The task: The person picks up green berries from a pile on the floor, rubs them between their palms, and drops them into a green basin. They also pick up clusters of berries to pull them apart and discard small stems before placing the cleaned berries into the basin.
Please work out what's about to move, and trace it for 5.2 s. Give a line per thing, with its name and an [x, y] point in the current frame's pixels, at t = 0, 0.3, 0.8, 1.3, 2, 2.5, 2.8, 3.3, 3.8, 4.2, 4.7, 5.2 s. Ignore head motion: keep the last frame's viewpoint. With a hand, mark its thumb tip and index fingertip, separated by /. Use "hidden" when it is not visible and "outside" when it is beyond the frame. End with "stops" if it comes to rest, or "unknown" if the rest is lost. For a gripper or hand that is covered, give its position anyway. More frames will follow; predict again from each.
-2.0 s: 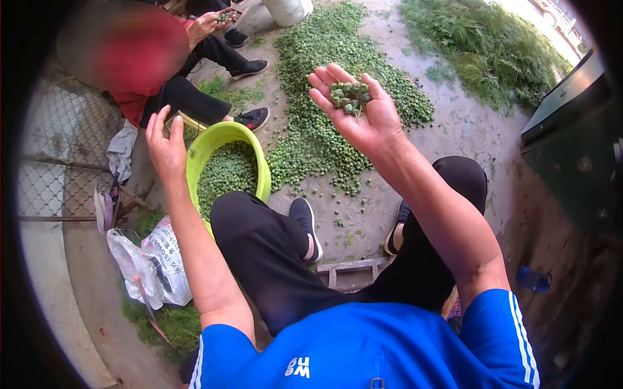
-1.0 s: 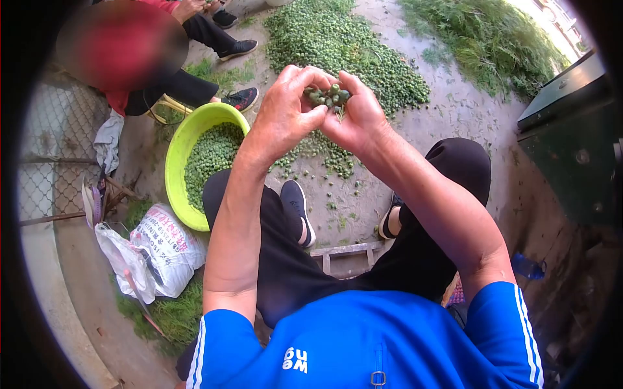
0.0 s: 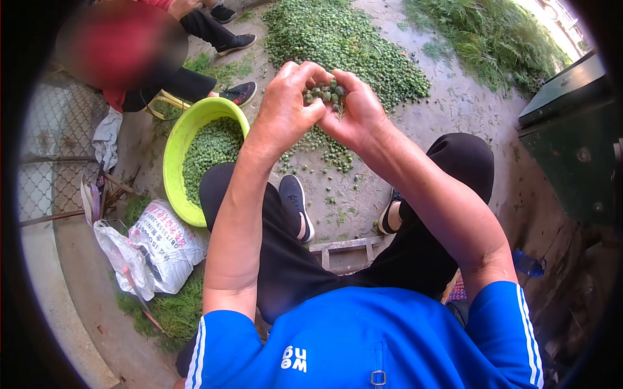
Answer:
handful of green berries: [325, 93] [330, 92] [335, 86] [331, 82] [328, 95] [320, 99] [292, 79] [295, 91] [276, 92] hidden hidden hidden
left hand: [315, 97]/[322, 80] [310, 89]/[310, 71] [187, 87]/[197, 67] [278, 87]/[282, 69] [322, 107]/[336, 81] [322, 106]/[324, 91] [282, 81]/[289, 62] [314, 89]/[316, 82] [300, 92]/[296, 82] [167, 133]/[162, 121] [341, 100]/[344, 88] [167, 132]/[164, 114]
right hand: [335, 71]/[319, 72] [334, 73]/[309, 72] [337, 60]/[307, 56] [345, 54]/[302, 52] [343, 68]/[311, 74] [341, 71]/[303, 76] [342, 63]/[302, 66] [346, 63]/[304, 68] [342, 58]/[296, 61] [353, 50]/[302, 51] [367, 47]/[307, 51] [459, 31]/[428, 16]

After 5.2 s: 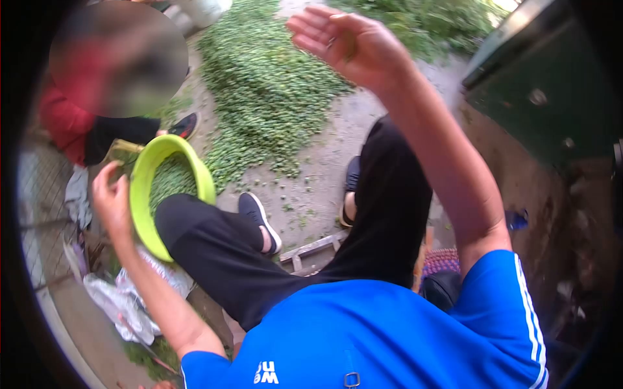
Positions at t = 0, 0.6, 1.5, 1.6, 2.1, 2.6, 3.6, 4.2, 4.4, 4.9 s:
handful of green berries: hidden hidden hidden hidden [253, 128] [237, 125] [254, 64] [244, 78] [241, 78] [235, 81]
left hand: [119, 178]/[114, 163] [148, 140]/[148, 125] [250, 132]/[244, 127] [253, 128]/[243, 120] [265, 131]/[257, 122] [228, 116]/[234, 115] [197, 66]/[203, 53] [240, 92]/[236, 77] [222, 90]/[223, 77] [173, 82]/[186, 79]
right hand: [335, 12]/[307, 10] [443, 21]/[436, 7] [299, 148]/[302, 135] [307, 156]/[294, 136] [313, 154]/[294, 131] [299, 143]/[296, 129] [272, 40]/[236, 33] [261, 51]/[225, 52] [257, 55]/[226, 55] [253, 57]/[220, 57]

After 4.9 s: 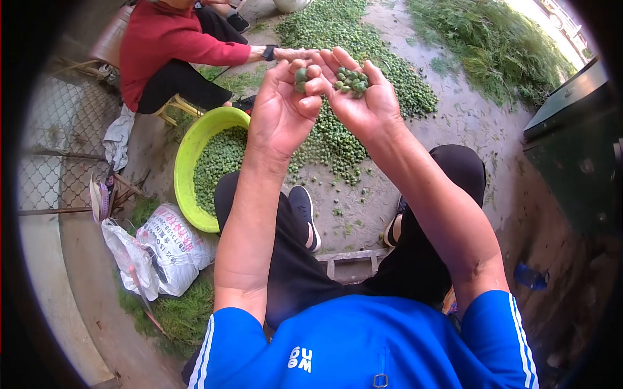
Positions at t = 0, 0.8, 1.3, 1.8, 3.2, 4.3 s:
handful of green berries: [350, 82] [341, 90] [342, 89] [340, 90] [336, 102] [327, 98]
left hand: [287, 60]/[304, 62] [331, 90]/[331, 76] [333, 101]/[329, 91] [343, 103]/[335, 86] [335, 117]/[332, 106] [264, 103]/[269, 79]
right hand: [366, 63]/[336, 51] [360, 66]/[324, 59] [360, 66]/[324, 56] [360, 66]/[327, 55] [351, 73]/[319, 66] [347, 63]/[293, 69]

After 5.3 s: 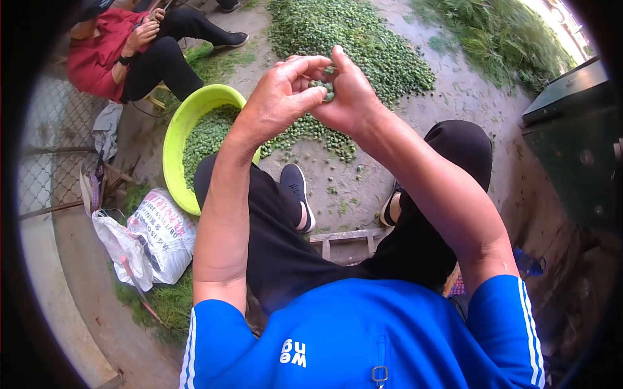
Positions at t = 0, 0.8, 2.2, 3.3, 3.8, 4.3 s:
handful of green berries: hidden hidden hidden hidden [327, 115] [319, 88]
left hand: [321, 95]/[328, 66] [318, 98]/[323, 83] [189, 109]/[186, 106] [357, 124]/[361, 114] [331, 127]/[336, 116] [312, 78]/[320, 76]
right hand: [336, 49]/[299, 60] [349, 47]/[294, 54] [435, 64]/[434, 49] [419, 129]/[406, 97] [422, 133]/[408, 99] [388, 57]/[379, 58]

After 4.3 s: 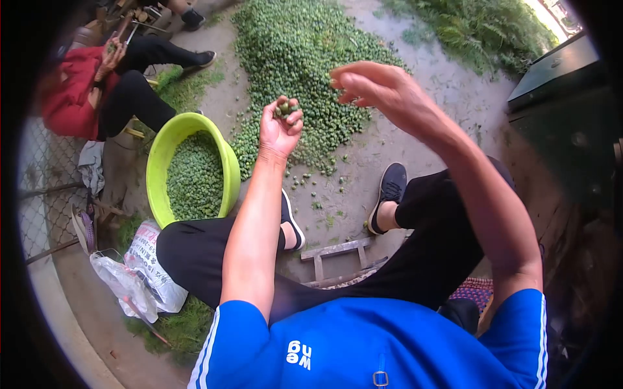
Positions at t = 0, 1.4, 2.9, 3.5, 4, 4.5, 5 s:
handful of green berries: [284, 111] [289, 74] [279, 95] [287, 96] [290, 88] stops
left hand: [275, 101]/[283, 98] [267, 93]/[263, 70] [285, 109]/[267, 89] [276, 104]/[278, 85] [267, 96]/[265, 87] [264, 94]/[263, 85] [271, 97]/[263, 82]
right hand: [346, 79]/[338, 78] [312, 42]/[267, 37] [296, 57]/[252, 61] [299, 59]/[260, 62] [304, 51]/[257, 52] [301, 52]/[252, 55] [301, 51]/[251, 56]

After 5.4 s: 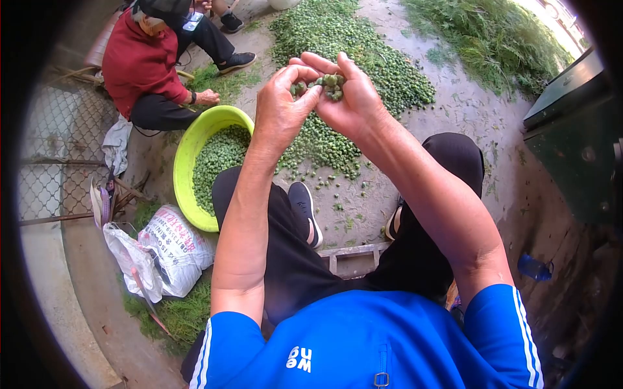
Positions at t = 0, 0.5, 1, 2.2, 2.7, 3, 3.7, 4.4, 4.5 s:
handful of green berries: [330, 86] [330, 85] [325, 89] [296, 96] [271, 91] [231, 106] hidden hidden hidden
left hand: [318, 89]/[314, 80] [193, 132]/[187, 123] [331, 104]/[332, 69] [320, 94]/[322, 87] [255, 80]/[273, 73] [212, 92]/[226, 82] [177, 131]/[177, 123] [309, 149]/[305, 156] [309, 152]/[305, 161]
right hand: [341, 55]/[302, 56] [342, 52]/[297, 54] [345, 55]/[296, 63] [348, 57]/[302, 63] [349, 41]/[325, 50] [365, 51]/[359, 44] [382, 82]/[378, 68] [408, 143]/[400, 123] [411, 153]/[401, 128]

